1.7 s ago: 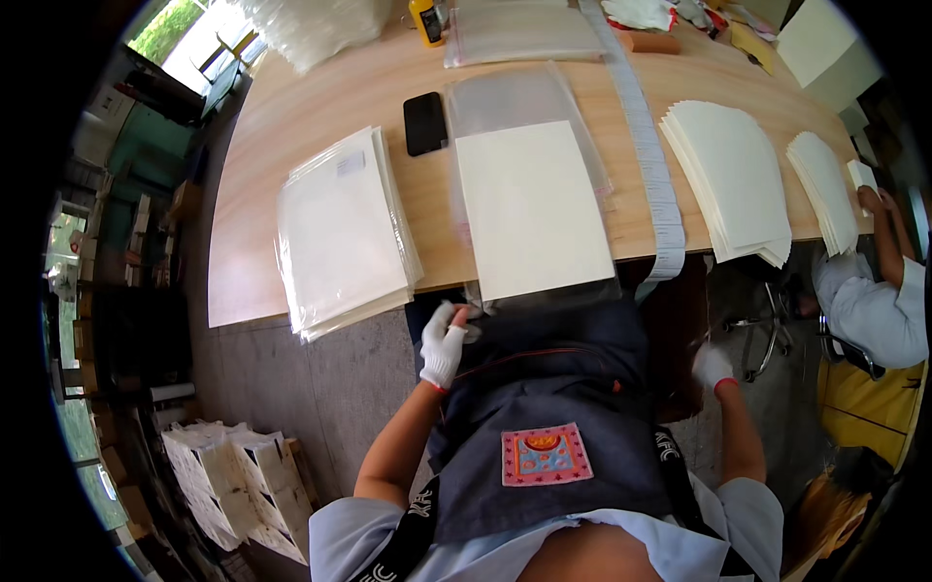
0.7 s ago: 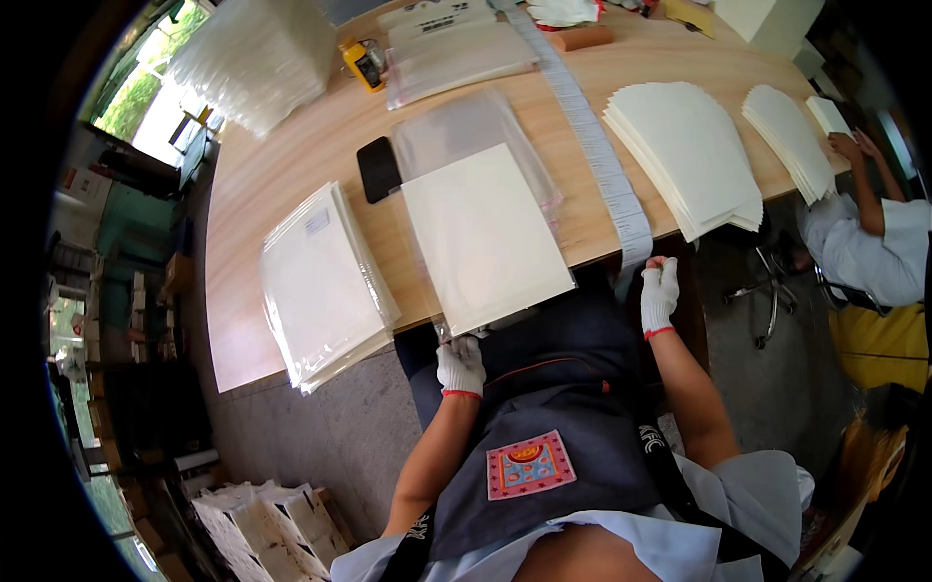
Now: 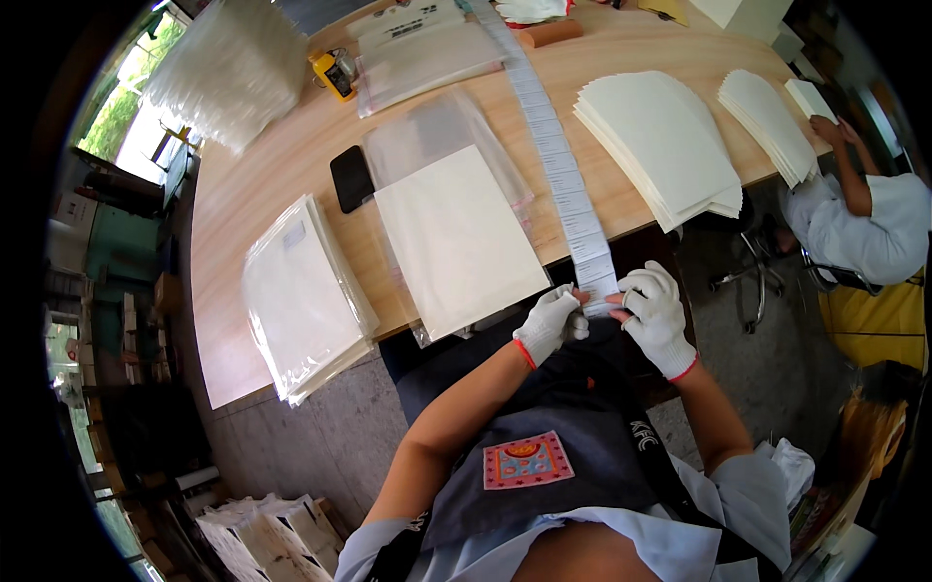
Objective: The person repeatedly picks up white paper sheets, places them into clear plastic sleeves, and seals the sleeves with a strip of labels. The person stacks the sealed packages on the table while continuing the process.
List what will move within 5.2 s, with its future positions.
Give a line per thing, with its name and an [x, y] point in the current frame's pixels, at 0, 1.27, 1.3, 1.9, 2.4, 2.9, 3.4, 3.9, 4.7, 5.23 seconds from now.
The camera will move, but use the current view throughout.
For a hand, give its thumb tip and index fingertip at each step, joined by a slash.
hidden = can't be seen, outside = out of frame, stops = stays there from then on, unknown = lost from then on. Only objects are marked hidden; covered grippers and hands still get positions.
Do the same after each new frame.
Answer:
white sheet in clear plastic sleeve: [459, 242] [457, 294] [456, 294] [272, 299] [281, 275] stops
long strip of labels: [550, 145] [519, 120] stops
white paper sheet: [666, 140] [666, 140] [666, 140] [666, 140] [666, 140] [677, 138] [629, 140] [544, 279] [533, 245] [506, 258]
clear plastic sleeve: hidden [436, 172] [436, 172] [436, 172] [436, 172] [436, 172] [445, 170] [445, 170] [432, 182] [491, 252]
small printed label: [597, 307] [458, 226] [443, 229] [265, 229] [272, 217] stops
left hand: [578, 292]/[583, 298] [448, 374]/[460, 370] [446, 375]/[457, 369] [272, 383]/[272, 368] [272, 391]/[244, 392] [393, 281]/[375, 250] [444, 256]/[443, 235] [416, 236]/[418, 219] [438, 266]/[416, 238] [493, 307]/[510, 295]
right hand: [618, 318]/[624, 303] [503, 214]/[514, 207] [510, 221]/[523, 215] [357, 301]/[369, 304] [600, 218]/[595, 218] [711, 187]/[706, 192] [691, 193]/[686, 188] [636, 288]/[614, 280] [601, 297]/[592, 292] [562, 313]/[555, 309]

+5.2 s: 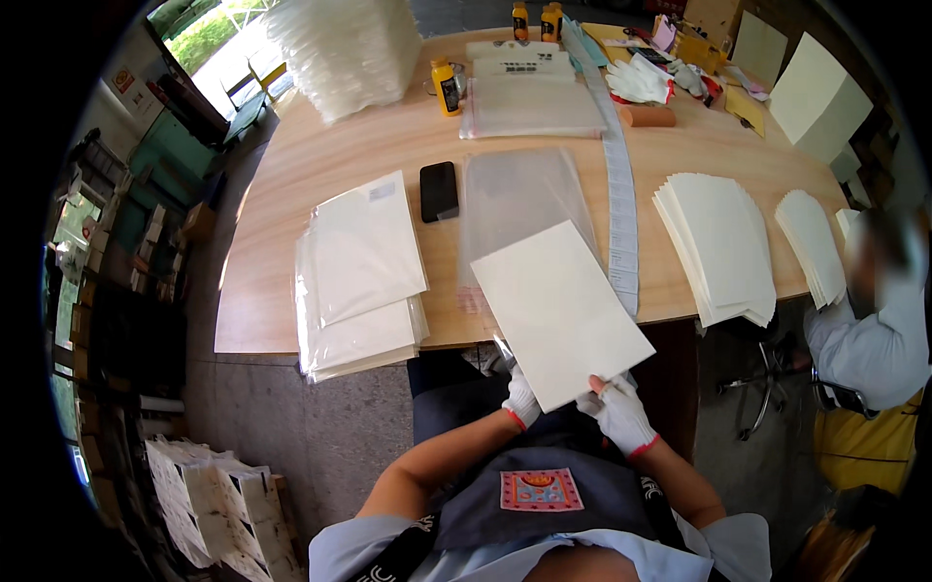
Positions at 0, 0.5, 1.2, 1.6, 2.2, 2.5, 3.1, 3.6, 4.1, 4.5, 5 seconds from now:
long strip of labels: [620, 182] [620, 182] [620, 182] [620, 182] [620, 182] [629, 215] [630, 215] [617, 184] stops
white paper sheet: [561, 311] [529, 266] [527, 272] [530, 280] [523, 281] [525, 284] [525, 284] [520, 321] [519, 335] [475, 299] [356, 256]
clear plastic sleeve: [550, 303] [524, 272] [521, 278] [526, 285] [518, 282] [521, 286] [521, 286] [515, 322] [514, 336] [472, 300] [353, 258]
small printed label: hidden hidden hidden hidden hidden hidden [618, 365] [547, 310] [532, 266] [475, 239] [365, 200]
left hand: [531, 352]/[549, 346] [506, 365]/[511, 367] [487, 367]/[492, 372] [476, 377]/[475, 372] [477, 357]/[468, 358] [486, 374]/[490, 368] [601, 371]/[606, 371] [476, 405]/[474, 404] [483, 412]/[484, 408] [437, 374]/[432, 348] [330, 330]/[317, 312]
right hand: [599, 374]/[593, 369] [561, 362]/[548, 361] [563, 371]/[566, 358] [645, 386]/[653, 368] [594, 329]/[607, 326] [632, 353]/[647, 334] [632, 395]/[640, 384] [560, 304]/[558, 305] [556, 275]/[568, 262] [548, 358]/[552, 361] [413, 276]/[427, 279]

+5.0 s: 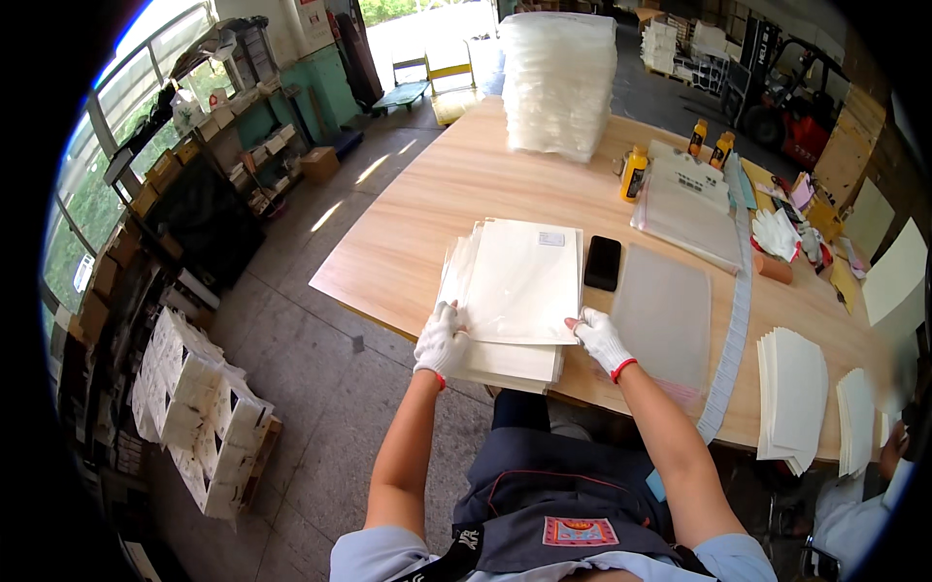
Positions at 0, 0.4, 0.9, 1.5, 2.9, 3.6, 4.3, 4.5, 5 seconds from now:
white paper sheet: [520, 281] [520, 303] stops
clear plastic sleeve: [517, 281] [517, 303] stops
white paper sheet: [797, 393] [797, 393] [797, 393] [799, 395] [696, 403] [675, 363] [671, 360] [662, 363] [659, 369]
clear plastic sleeve: [661, 320] [661, 320] [661, 320] [661, 320] [669, 316] [667, 362] [663, 364] [658, 365] [653, 371]
small printed label: [552, 239] [551, 261] stops
left hand: [462, 332]/[456, 309] [521, 324]/[513, 291] [535, 319]/[525, 286] [547, 320]/[549, 280] [640, 364]/[634, 347] [627, 448]/[626, 450] [600, 424]/[601, 430] [592, 424]/[591, 430] [577, 439]/[587, 428]
right hand: [566, 324]/[574, 333] [547, 360]/[559, 375] [734, 426]/[731, 427] [795, 443]/[787, 443] [710, 466]/[705, 457] [686, 439]/[676, 428] [609, 437]/[616, 428] [644, 443]/[647, 440] [697, 487]/[704, 478]

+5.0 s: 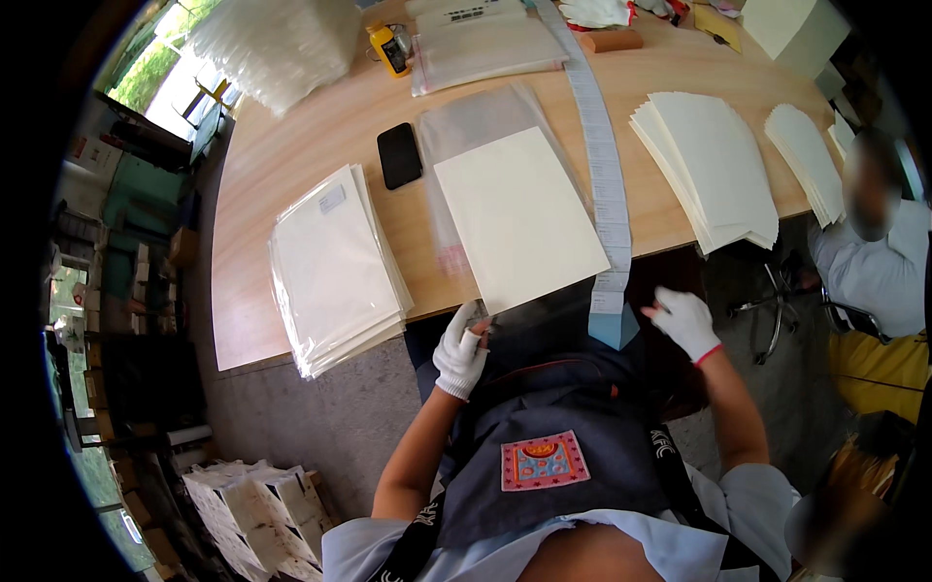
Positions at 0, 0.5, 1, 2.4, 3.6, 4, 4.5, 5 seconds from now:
long strip of labels: [600, 138] [600, 138] [624, 143] [609, 145] [600, 122] stops
white paper sheet: [520, 218] [512, 225] [513, 229] [513, 229] [504, 280] [320, 257] [334, 263] [334, 263]
clear plastic sleeve: [515, 224] [508, 228] [508, 231] [508, 231] [499, 281] [317, 258] [332, 265] [332, 265]
small printed label: hidden hidden hidden [580, 300] [522, 211] [324, 175] [341, 203] [341, 203]
left hand: [484, 339]/[482, 326] [478, 313]/[469, 323] [578, 316]/[583, 315] [582, 314]/[586, 315] [458, 360]/[460, 345] [290, 355]/[289, 341] [295, 358]/[271, 355] [367, 291]/[353, 266]
right hand: [651, 315]/[654, 301] [604, 264]/[615, 260] [641, 311]/[644, 298] [600, 297]/[605, 292] [584, 317]/[598, 319] [402, 276]/[414, 280] [604, 224]/[599, 224] [729, 215]/[717, 222]

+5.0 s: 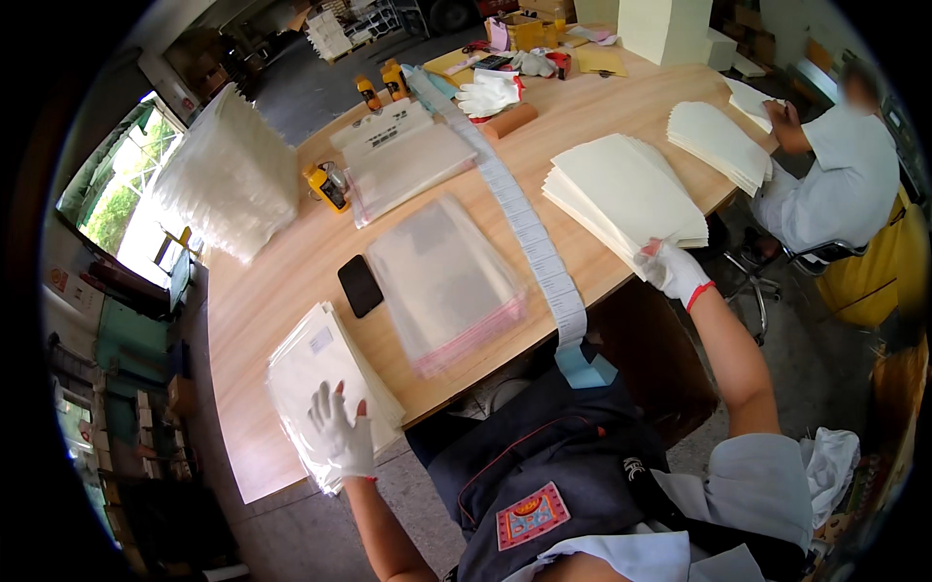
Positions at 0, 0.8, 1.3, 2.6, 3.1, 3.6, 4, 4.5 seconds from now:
white paper sheet: [633, 194] [554, 349] [537, 312] [464, 314] [463, 318] [470, 325] stops
clear plastic sleeve: [444, 281] [446, 267] [436, 268] [461, 322] [459, 325] [468, 332] stops
left hand: [363, 409]/[345, 390] [438, 331]/[440, 319] [440, 333]/[442, 315] [484, 407]/[491, 409] [480, 413]/[488, 415] [471, 431]/[465, 426] [475, 419]/[468, 427] [502, 413]/[507, 406]
right hand: [656, 236]/[648, 247] [643, 321]/[622, 317] [602, 344]/[593, 345] [502, 402]/[503, 396] [521, 390]/[518, 387] [645, 372]/[645, 361] [551, 346]/[554, 335] [593, 338]/[596, 323]

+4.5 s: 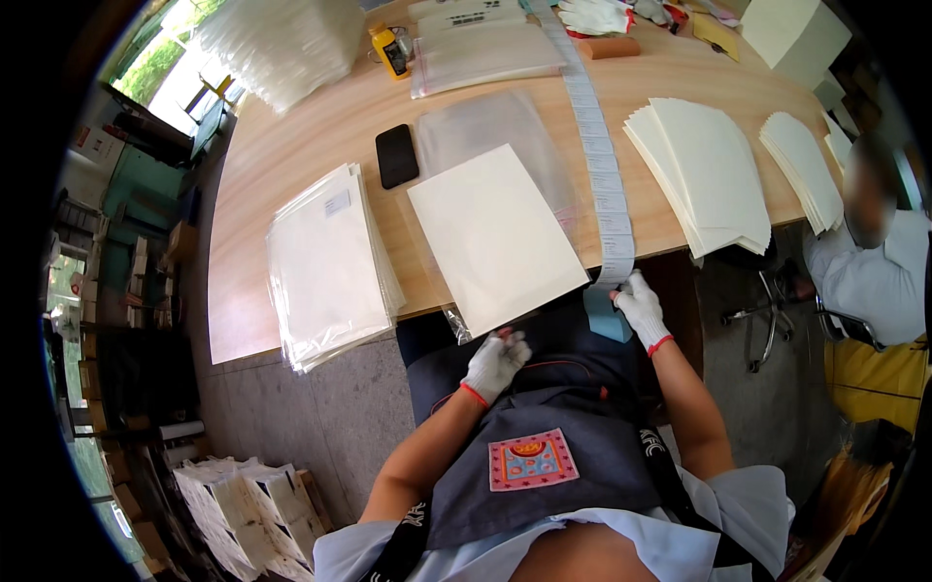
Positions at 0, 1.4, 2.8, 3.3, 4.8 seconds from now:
long strip of labels: [599, 143] [588, 125] stops
white paper sheet: [495, 239] [503, 284] [333, 260] [322, 260] [322, 260]
clear plastic sleeve: [491, 242] [497, 286] [330, 261] [319, 261] [319, 261]
white paper sheet: [709, 166] [709, 166] [709, 166] [709, 167] [587, 255]
clear plastic sleeve: [481, 127] [481, 127] [481, 127] [481, 127] [482, 166]
small printed label: hidden [505, 214] [330, 201] stops
left hand: [501, 336]/[508, 330] [469, 374]/[469, 376] [312, 346]/[291, 329] [410, 283]/[395, 251] [460, 239]/[467, 224]
right hand: [618, 291]/[626, 277] [516, 206]/[512, 204] [594, 246]/[585, 239] [710, 226]/[696, 229] [658, 311]/[649, 297]

